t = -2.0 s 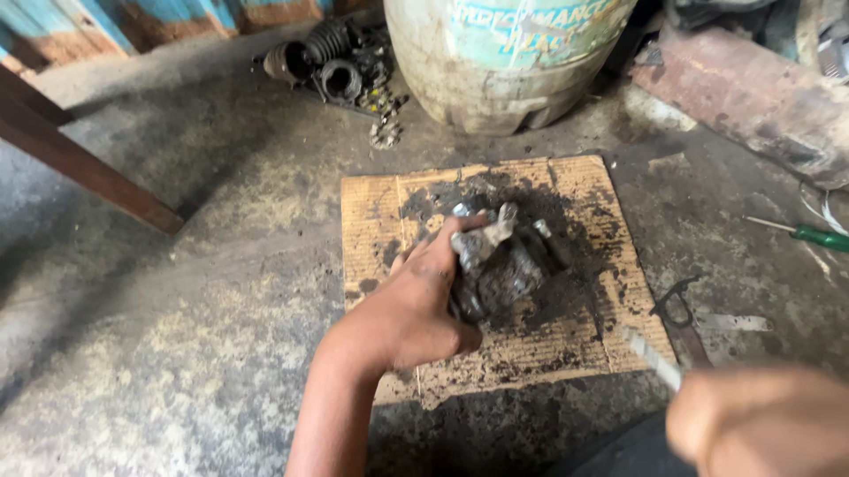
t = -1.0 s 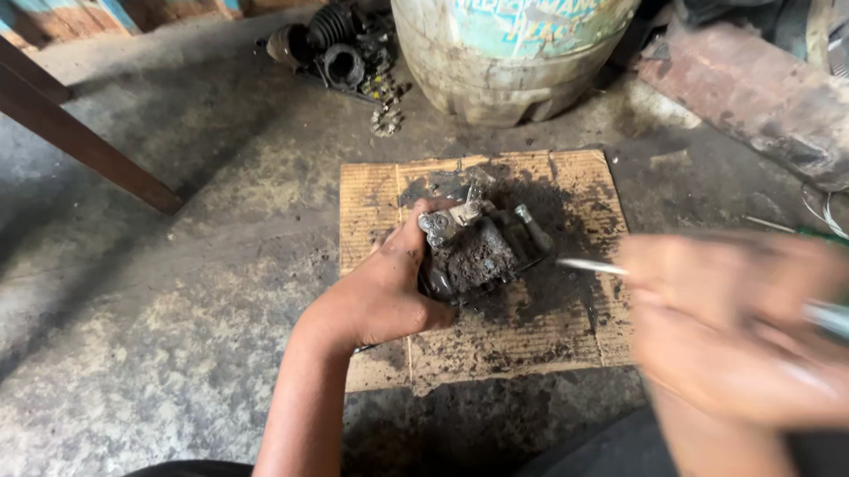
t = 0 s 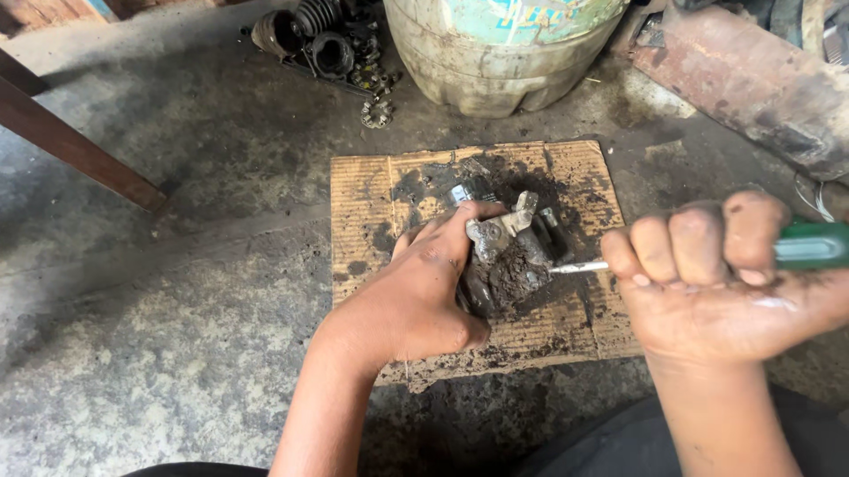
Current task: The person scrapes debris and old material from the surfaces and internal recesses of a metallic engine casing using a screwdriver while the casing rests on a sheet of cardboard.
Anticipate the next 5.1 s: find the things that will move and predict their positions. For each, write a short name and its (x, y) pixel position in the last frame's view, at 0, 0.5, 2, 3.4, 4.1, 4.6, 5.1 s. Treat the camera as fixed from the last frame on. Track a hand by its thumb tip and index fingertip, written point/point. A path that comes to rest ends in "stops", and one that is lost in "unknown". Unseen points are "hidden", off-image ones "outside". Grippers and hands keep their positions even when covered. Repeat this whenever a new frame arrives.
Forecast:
grimy metal engine casing: (507, 261) (517, 263) (504, 253) (501, 246) (494, 235) (491, 254) (487, 233)
large green-handled screwdriver: (703, 256) (668, 246) (622, 318) hidden hidden hidden hidden
left hand: (481, 338)/(507, 210) (478, 340)/(516, 218) (487, 327)/(507, 198) (477, 311)/(466, 190) (470, 303)/(474, 194) (486, 318)/(491, 199) (472, 300)/(469, 186)
right hand: outside/(747, 275) (787, 192)/(727, 262) outside/(840, 462) unknown

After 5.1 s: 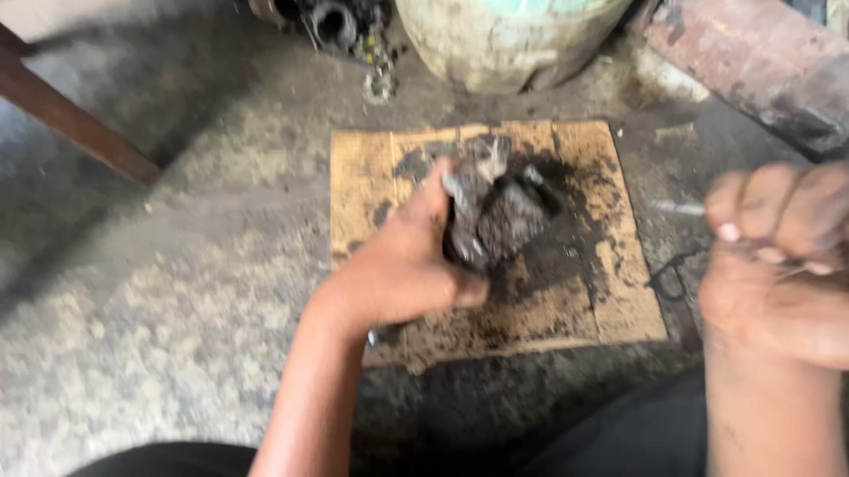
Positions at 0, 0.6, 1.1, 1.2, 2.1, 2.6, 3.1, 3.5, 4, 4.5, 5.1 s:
grimy metal engine casing: (494, 217) (507, 237) (496, 223) (497, 225) (496, 214) (477, 232) (470, 242) (443, 243) (414, 237) (425, 226) (426, 219)
large green-handled screwdriver: hidden (695, 245) (677, 253) (694, 268) (722, 225) (612, 196) (594, 192) (514, 215) (465, 196) (565, 126) (566, 87)
left hand: (477, 286)/(475, 170) (495, 309)/(505, 186) (479, 300)/(493, 180) (482, 299)/(492, 181) (477, 290)/(478, 161) (463, 282)/(452, 146) (451, 280)/(431, 148) (396, 261)/(404, 171) (378, 242)/(384, 156) (370, 224)/(371, 152) (374, 218)/(368, 135)

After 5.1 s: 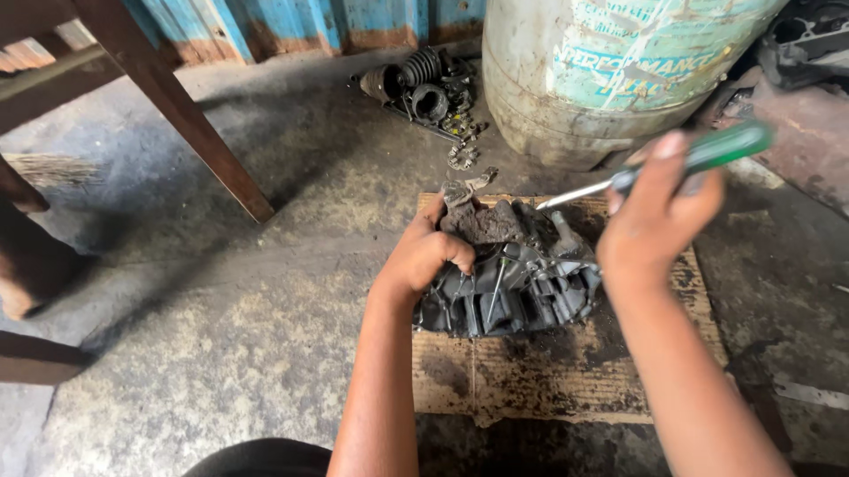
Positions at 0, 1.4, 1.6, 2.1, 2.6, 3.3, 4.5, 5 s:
grimy metal engine casing: (504, 269) (503, 271) (495, 277) (505, 278) (496, 270) (517, 276) (525, 282) (522, 276)
large green-handled screwdriver: (643, 174) (655, 183) (564, 202) (597, 227) (534, 236) (612, 263) (621, 286) (577, 301)
left hand: (462, 264)/(459, 195) (468, 267)/(472, 195) (468, 269)/(463, 196) (474, 271)/(476, 201) (486, 284)/(489, 218) (503, 294)/(499, 209) (512, 291)/(506, 206) (510, 289)/(500, 206)
right hand: (675, 141)/(658, 162) (641, 168)/(637, 184) (555, 177)/(571, 183) (562, 206)/(575, 216) (523, 236)/(536, 230) (587, 248)/(593, 257) (599, 265)/(605, 283) (562, 286)/(570, 280)

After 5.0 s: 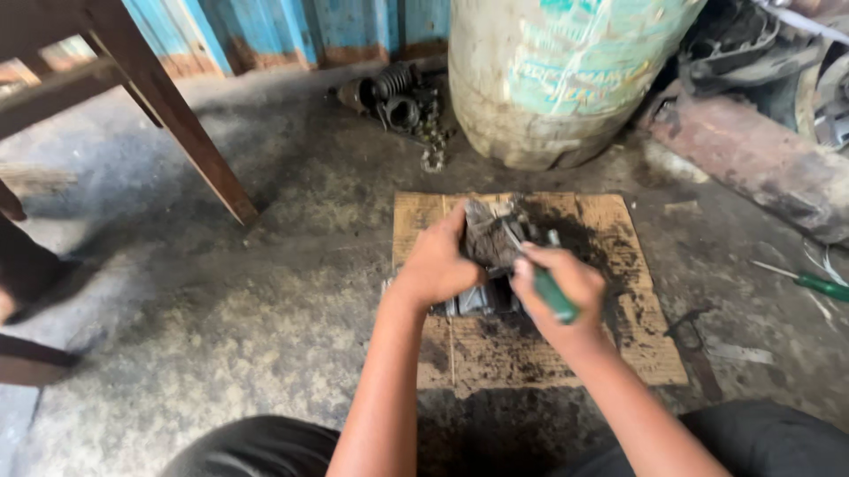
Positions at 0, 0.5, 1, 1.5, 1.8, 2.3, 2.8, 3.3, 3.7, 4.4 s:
grimy metal engine casing: (491, 260) (508, 269) (490, 262) (502, 273) (502, 268) (500, 267) (494, 267) (484, 265) (481, 276) (484, 265)
large green-handled screwdriver: (539, 276) (578, 254) (529, 278) (632, 203) (665, 158) (636, 181) (581, 192) (555, 201) (573, 209) (592, 202)
left hand: (481, 271)/(469, 200) (489, 274)/(471, 197) (486, 270)/(472, 200) (485, 280)/(476, 202) (485, 279)/(481, 210) (482, 278)/(480, 210) (471, 278)/(474, 212) (453, 280)/(461, 230) (449, 283)/(461, 226) (450, 278)/(462, 218)
right hand: (526, 264)/(531, 258) (560, 238)/(567, 249) (514, 262)/(523, 257) (591, 191)/(608, 193) (778, 120)/(677, 189) (675, 181)/(614, 231) (659, 142)/(595, 200) (611, 140)/(569, 197) (662, 166)/(586, 216) (683, 168)/(603, 211)

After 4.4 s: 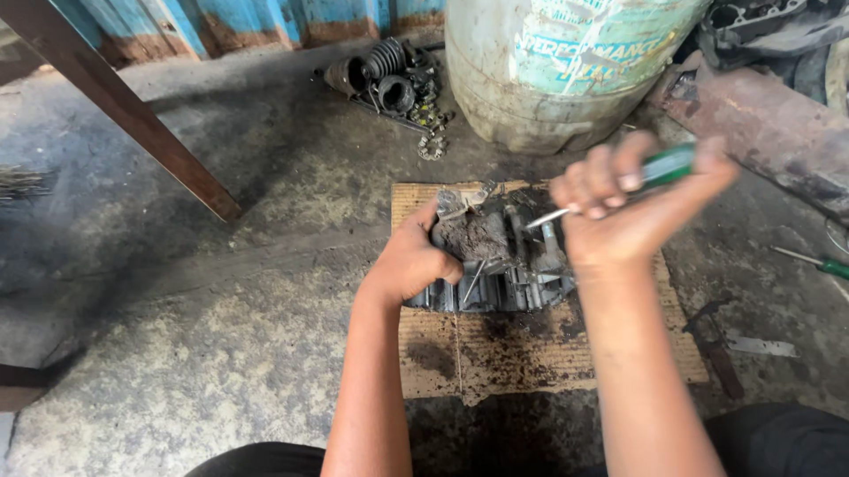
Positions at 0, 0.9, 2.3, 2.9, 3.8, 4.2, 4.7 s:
grimy metal engine casing: (491, 257) (485, 258) (484, 257) (486, 259) (486, 248) (519, 264) (502, 264)
large green-handled screwdriver: (617, 188) (587, 208) (627, 236) (582, 205) (582, 233) (643, 230) (561, 264)
left hand: (453, 272)/(466, 205) (450, 272)/(461, 209) (452, 268)/(448, 195) (464, 266)/(466, 192) (457, 260)/(453, 195) (498, 264)/(495, 200) (484, 266)/(485, 199)
right hand: (727, 149)/(630, 198) (716, 182)/(611, 224) (728, 195)/(634, 242) (666, 154)/(592, 204) (651, 167)/(600, 231) (794, 193)/(672, 231) (646, 201)/(599, 264)

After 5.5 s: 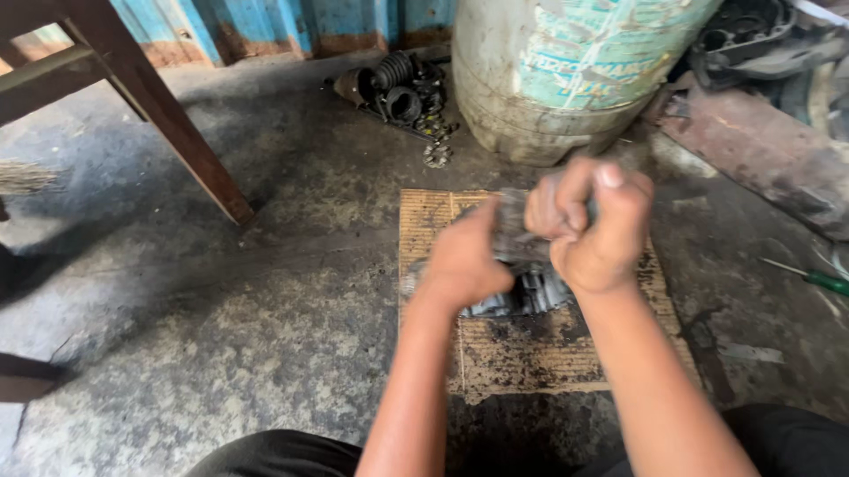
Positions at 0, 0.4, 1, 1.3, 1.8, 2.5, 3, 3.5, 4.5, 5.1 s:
grimy metal engine casing: (520, 264) (521, 273) (548, 245) (525, 266) stops
large green-handled screwdriver: (584, 212) (661, 191) (668, 167) (672, 156) (600, 207) (684, 212) (604, 225) (592, 220) (642, 205) (591, 210)
left hand: (484, 270)/(487, 200) (487, 267)/(488, 203) (494, 240)/(494, 218) (497, 269)/(496, 214) (491, 256)/(486, 196) (488, 260)/(487, 201) (495, 259)/(494, 203) stops
right hand: (619, 162)/(593, 222) (711, 138)/(653, 220) (411, 223)/(434, 244) (459, 191)/(481, 225) (676, 146)/(636, 200) (806, 166)/(708, 231) (707, 175)/(644, 228) (689, 161)/(633, 211) (772, 140)/(683, 213) (676, 156)/(626, 210)

